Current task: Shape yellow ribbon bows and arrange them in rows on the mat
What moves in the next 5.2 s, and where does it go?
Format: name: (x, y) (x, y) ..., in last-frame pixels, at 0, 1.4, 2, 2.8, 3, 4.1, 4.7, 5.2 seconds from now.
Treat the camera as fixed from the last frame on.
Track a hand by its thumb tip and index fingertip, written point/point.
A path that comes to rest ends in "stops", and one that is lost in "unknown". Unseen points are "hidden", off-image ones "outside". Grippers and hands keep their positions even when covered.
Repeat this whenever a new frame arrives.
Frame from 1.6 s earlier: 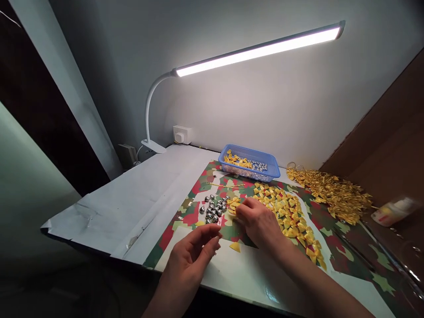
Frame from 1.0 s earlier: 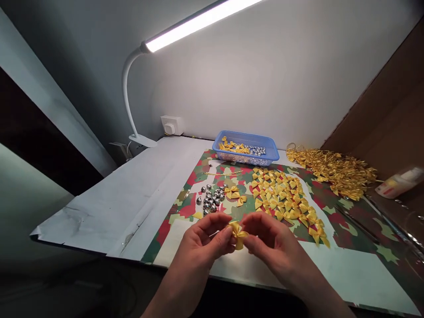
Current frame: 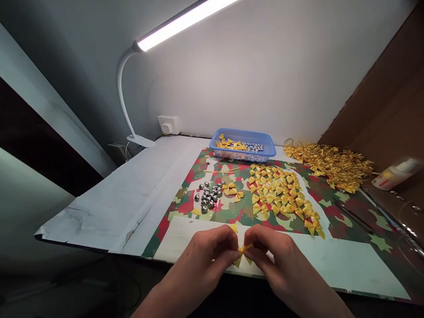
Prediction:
yellow ribbon bow: (242, 252) (233, 247) (243, 257) (248, 258) (254, 258) (316, 210) (293, 209) (277, 208)
left hand: (239, 250)/(238, 260) (248, 252)/(242, 234) (245, 233)/(240, 258) (260, 270)/(253, 236) (248, 241)/(244, 233) (253, 239)/(251, 229) (235, 233)/(236, 229) (229, 236)/(232, 232)
right hand: (248, 248)/(248, 259) (239, 232)/(241, 242) (243, 236)/(249, 258) (248, 232)/(253, 255) (255, 233)/(258, 259) (315, 206)/(309, 208) (276, 210)/(265, 212) (280, 207)/(276, 213)

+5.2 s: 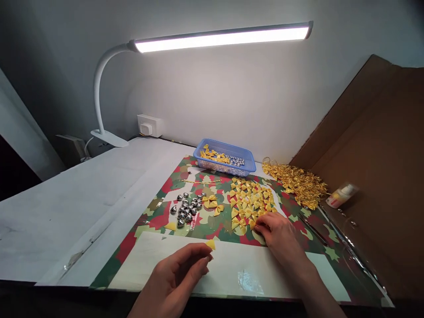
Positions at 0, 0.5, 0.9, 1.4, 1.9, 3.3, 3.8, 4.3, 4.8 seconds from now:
yellow ribbon bow: (260, 224) (273, 240) stops
yellow ribbon bow: (218, 208) (218, 208) (218, 212) (208, 262) (222, 265) (267, 229) (259, 239) stops
yellow ribbon bow: (210, 202) (210, 202) (210, 202) (210, 202) (210, 202) (210, 202) (210, 202) (208, 204) (209, 245)
left hand: (211, 256)/(213, 251) (214, 256)/(216, 254) (209, 260)/(214, 259) (207, 256)/(206, 244) (217, 258)/(221, 255) (227, 259)/(221, 246) (226, 260)/(226, 258) (213, 266)/(215, 270) (205, 246)/(210, 246)
right hand: (260, 223)/(256, 230) (256, 215)/(249, 219) (222, 208)/(222, 213) (223, 253)/(219, 263) (225, 267)/(222, 241) (264, 224)/(260, 230) (257, 211)/(251, 212) (208, 201)/(211, 200) (205, 254)/(203, 261)

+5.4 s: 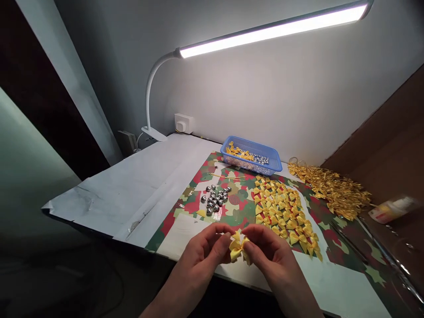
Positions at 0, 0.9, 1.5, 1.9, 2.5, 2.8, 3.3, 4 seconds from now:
yellow ribbon bow: (239, 247) (239, 249) (240, 249) (243, 253) (242, 257) (242, 259) (242, 257) (241, 255)
left hand: (235, 233)/(240, 236) (240, 251)/(240, 240) (244, 251)/(247, 250) (242, 249)/(238, 241) (235, 251)/(236, 267) (241, 254)/(239, 267) (245, 254)/(239, 262) (241, 243)/(239, 256)
right hand: (243, 240)/(239, 235) (244, 248)/(243, 260) (240, 240)/(243, 254) (251, 236)/(244, 240) (244, 251)/(241, 252) (241, 250)/(239, 261) stops

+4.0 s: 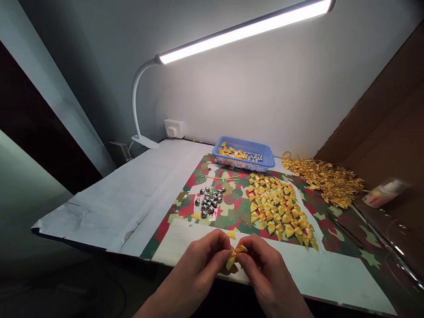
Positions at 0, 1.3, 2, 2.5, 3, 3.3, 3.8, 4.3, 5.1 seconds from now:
yellow ribbon bow: (235, 255) (238, 254) (239, 255) (237, 257) (239, 258) (236, 255) (239, 254) (238, 251) (234, 244)
left hand: (234, 243)/(232, 257) (239, 257)/(236, 237) (240, 244)/(236, 260) (234, 236)/(237, 248) (243, 252)/(236, 240) (241, 253)/(237, 239) (245, 252)/(243, 257) (243, 247)/(239, 261) (244, 244)/(244, 250)
right hand: (238, 250)/(236, 261) (244, 235)/(240, 243) (246, 246)/(246, 263) (250, 251)/(247, 265) (245, 248)/(244, 258) (239, 250)/(243, 264) (243, 234)/(241, 249) (237, 235)/(239, 254) (241, 239)/(240, 262)

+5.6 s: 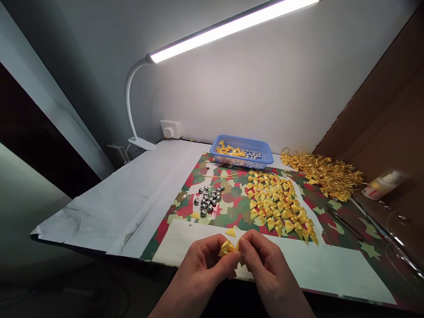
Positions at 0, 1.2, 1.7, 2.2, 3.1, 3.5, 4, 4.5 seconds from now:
yellow ribbon bow: (230, 250) (240, 250) (241, 254) (243, 253) (271, 242) (270, 242) (267, 250) (264, 260)
left hand: (244, 248)/(234, 271) (237, 239)/(233, 257) (236, 235)/(235, 249) (237, 231)/(241, 244) (269, 243)/(265, 254) (269, 239)/(270, 252) (264, 240)/(260, 234) (269, 238)/(263, 260)
right hand: (240, 237)/(243, 263) (239, 246)/(236, 253) (236, 250)/(234, 250) (252, 240)/(246, 253) (271, 230)/(271, 246) (272, 227)/(271, 245) (275, 234)/(269, 255) (264, 245)/(265, 268)

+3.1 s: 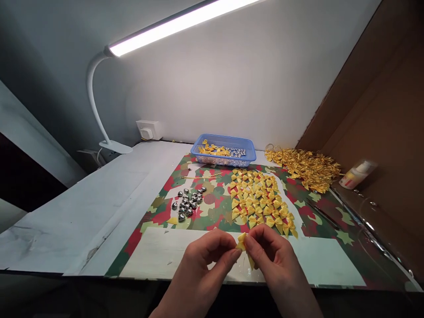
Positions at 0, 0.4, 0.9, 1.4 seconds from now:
yellow ribbon bow: (245, 246) (244, 247) (241, 256) (238, 267)
left hand: (243, 248)/(239, 260) (243, 244)/(244, 257) (238, 245)/(236, 239) (242, 244)/(237, 267)
right hand: (245, 234)/(247, 250) (246, 232)/(247, 250) (248, 239)/(244, 260) (238, 250)/(240, 274)

